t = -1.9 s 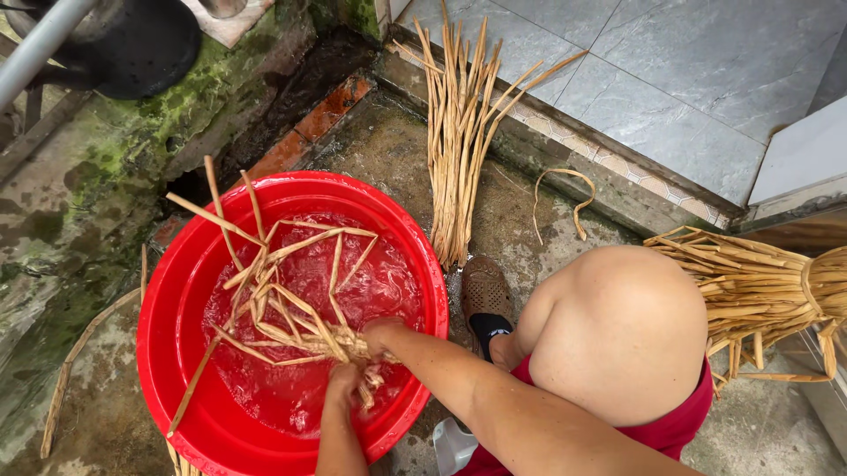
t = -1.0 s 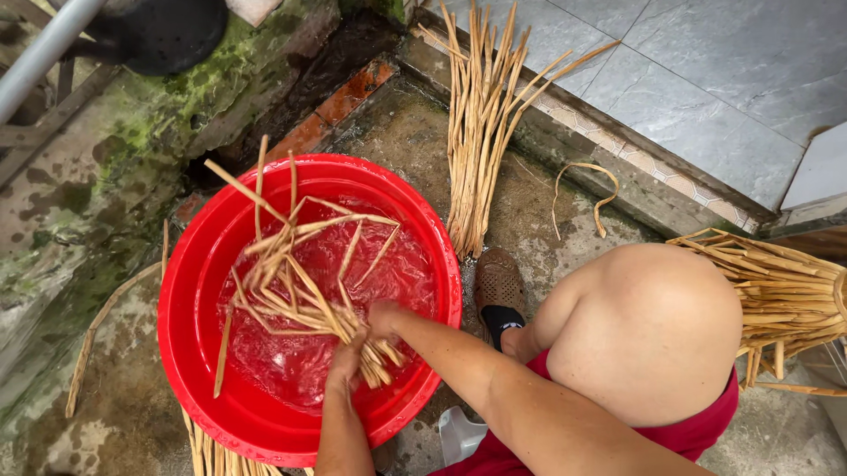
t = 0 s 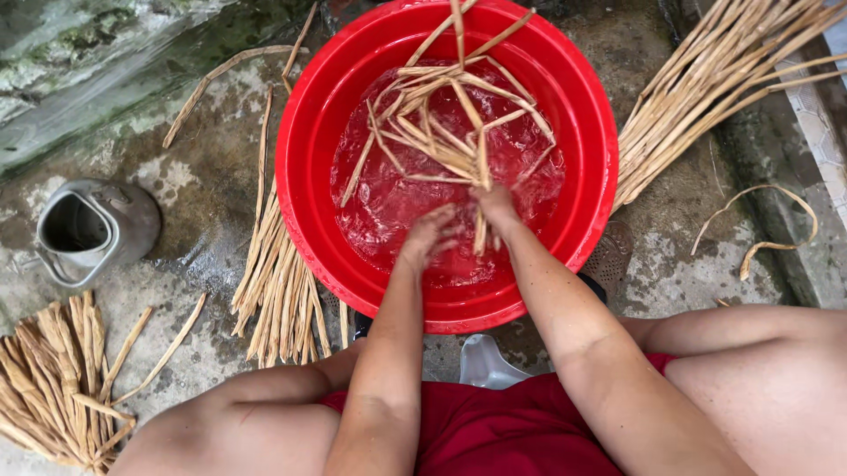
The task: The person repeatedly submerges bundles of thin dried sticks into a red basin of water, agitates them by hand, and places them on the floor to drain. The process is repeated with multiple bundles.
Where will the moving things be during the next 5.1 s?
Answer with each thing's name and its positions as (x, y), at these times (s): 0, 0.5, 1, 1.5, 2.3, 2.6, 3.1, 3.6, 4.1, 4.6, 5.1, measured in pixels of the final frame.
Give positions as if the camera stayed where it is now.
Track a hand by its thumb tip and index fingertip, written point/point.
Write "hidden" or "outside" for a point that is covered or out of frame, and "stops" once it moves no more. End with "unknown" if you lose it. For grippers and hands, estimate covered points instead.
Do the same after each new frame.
bundle of thin dried sticks: (450, 130) (446, 160) (456, 141) (546, 45) (452, 133) (490, 119) (448, 165) (487, 166) (430, 125) (417, 178) (441, 190)
left hand: (452, 214)/(451, 207) (471, 224)/(417, 214) (410, 106)/(408, 94) (346, 144)/(352, 145) (453, 242)/(468, 204) (396, 218)/(382, 208) (472, 229)/(463, 234) (362, 124)/(370, 116) (404, 194)/(412, 194) (460, 211)/(453, 218) (388, 150)/(407, 150)
right hand: (473, 188)/(474, 192) (474, 270)/(472, 268) (528, 193)/(532, 193) (756, 46)/(728, 29) (470, 198)/(484, 205) (518, 183)/(517, 177) (471, 275)/(468, 273) (555, 217)/(562, 206) (487, 183)/(485, 184) (480, 240)/(484, 245) (485, 231)/(490, 216)

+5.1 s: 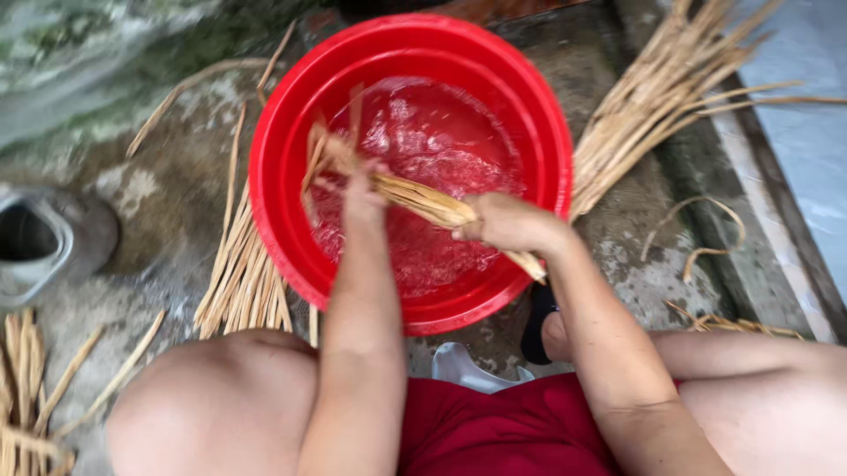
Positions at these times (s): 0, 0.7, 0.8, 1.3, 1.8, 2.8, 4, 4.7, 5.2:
bundle of thin dried sticks: (413, 198) (639, 3) outside (697, 83) (656, 111) hidden hidden hidden hidden
bundle of thin dried sticks: hidden hidden hidden hidden hidden (251, 224) (167, 192) (333, 58) (404, 141)
left hand: (359, 160)/(378, 162) (303, 182)/(321, 190) (307, 188)/(315, 193) (332, 202)/(333, 199) (354, 207)/(354, 204) (51, 195)/(53, 190) (180, 271)/(164, 263) (367, 99)/(357, 83) (404, 209)/(384, 207)
right hand: (458, 235)/(462, 221) (681, 62)/(655, 54) outside (641, 111)/(645, 115) (564, 184)/(578, 191) (564, 127)/(599, 91) (547, 119)/(582, 79) (492, 151)/(499, 128) (435, 200)/(443, 205)

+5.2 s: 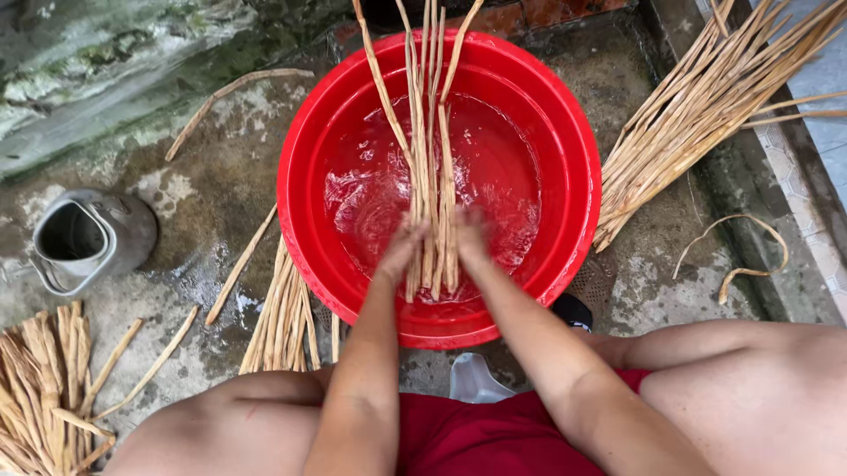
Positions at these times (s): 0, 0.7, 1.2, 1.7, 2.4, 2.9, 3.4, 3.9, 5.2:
bundle of thin dried sticks: (429, 152) (379, 119) (363, 136) (377, 132) (372, 134) (381, 153) (418, 146) (432, 165) (426, 175)
left hand: (428, 220)/(407, 216) (419, 204)/(434, 206) (406, 201)/(420, 199) (398, 207)/(412, 204) (408, 215)/(418, 215) (408, 208)/(416, 205) (420, 223)/(427, 224) (433, 216)/(455, 218) (433, 219)/(438, 223)
right hand: (460, 209)/(468, 214) (383, 223)/(402, 202) (398, 218)/(398, 218) (405, 214)/(403, 222) (360, 231)/(390, 208) (374, 227)/(381, 209) (429, 211)/(434, 225) (425, 217)/(417, 211) (442, 233)/(441, 231)

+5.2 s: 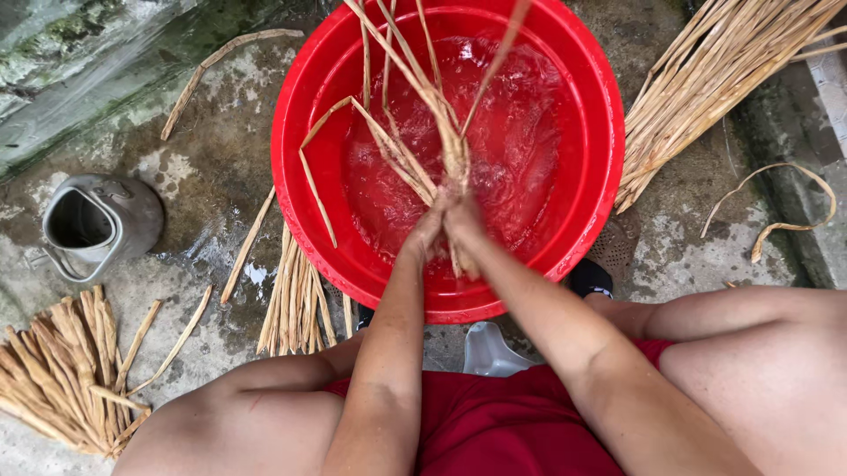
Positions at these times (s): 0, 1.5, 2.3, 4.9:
bundle of thin dried sticks: (430, 139) (423, 162) (453, 170) (435, 218)
left hand: (440, 185)/(447, 189) (402, 167)/(433, 160) (458, 170)/(465, 166) (418, 183)/(421, 164)
right hand: (452, 200)/(450, 197) (416, 188)/(427, 175) (453, 166)/(465, 147) (413, 172)/(424, 137)

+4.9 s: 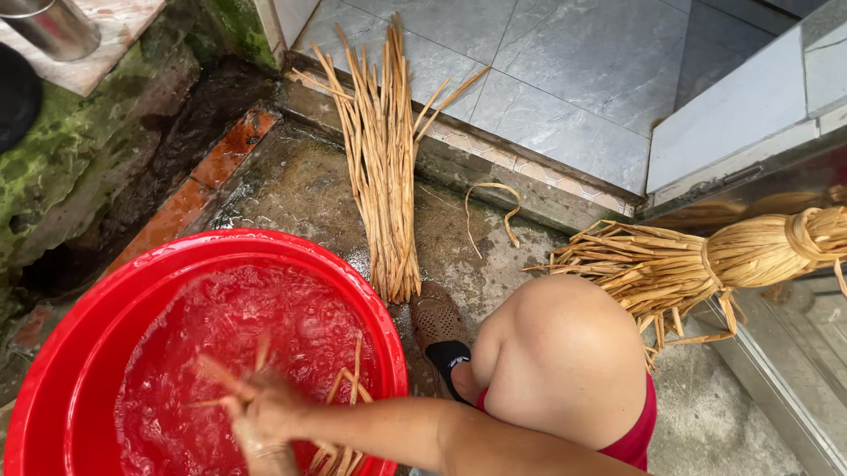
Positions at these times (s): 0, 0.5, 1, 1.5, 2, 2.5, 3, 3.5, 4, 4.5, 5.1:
bundle of thin dried sticks: (298, 416) (324, 407) (314, 429) (312, 418) (303, 427) (259, 426) (296, 354) (253, 367) (264, 366) (267, 368) (243, 375)
left hand: (260, 401)/(249, 383) (275, 383)/(289, 367) (263, 379)/(272, 364) (276, 377)/(281, 371) (181, 435)/(186, 446) (247, 395)/(276, 366) (322, 421)/(274, 405) (271, 392)/(268, 390) (267, 401)/(275, 398) (311, 376)/(307, 367) (294, 384)/(281, 390)
right hand: (237, 408)/(226, 369) (285, 340)/(303, 324) (245, 364)/(252, 327) (265, 368)/(276, 369) (273, 395)/(273, 387) (246, 417)/(247, 392) (326, 298)/(343, 291) (313, 307)/(320, 302) (318, 324)/(322, 327) (294, 354)/(299, 361) (266, 356)/(262, 352)

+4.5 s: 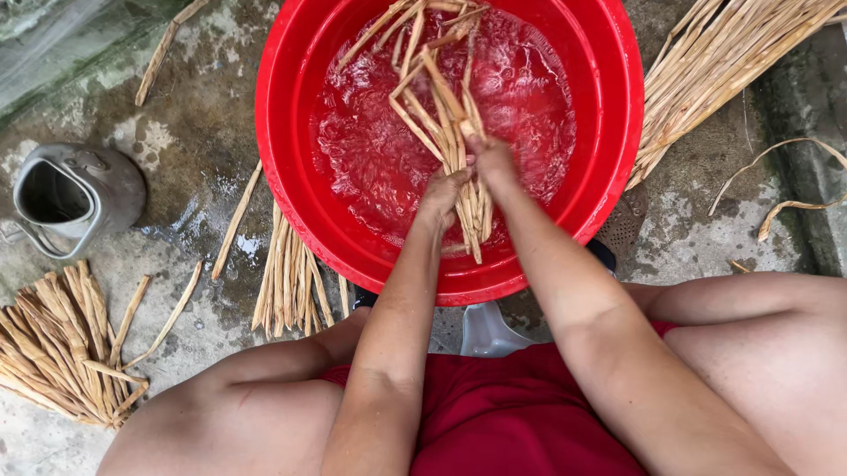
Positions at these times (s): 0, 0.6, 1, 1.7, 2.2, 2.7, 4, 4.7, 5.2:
bundle of thin dried sticks: (443, 132) (428, 120) (433, 104) (451, 104) (407, 83) (412, 99) (474, 77) (437, 149) outside
left hand: (469, 171)/(468, 161) (456, 165)/(434, 159) (456, 149)/(441, 141) (483, 156)/(481, 128) (429, 116)/(429, 112) (442, 131)/(457, 143) (426, 148)/(420, 153) (420, 105)/(419, 103) (372, 85)/(389, 91)
right hand: (471, 141)/(468, 151) (462, 120)/(456, 115) (463, 133)/(464, 132) (488, 28)/(473, 22) (437, 135)/(439, 134) (461, 130)/(455, 132) (519, 130)/(522, 133) (491, 199)/(499, 199) outside

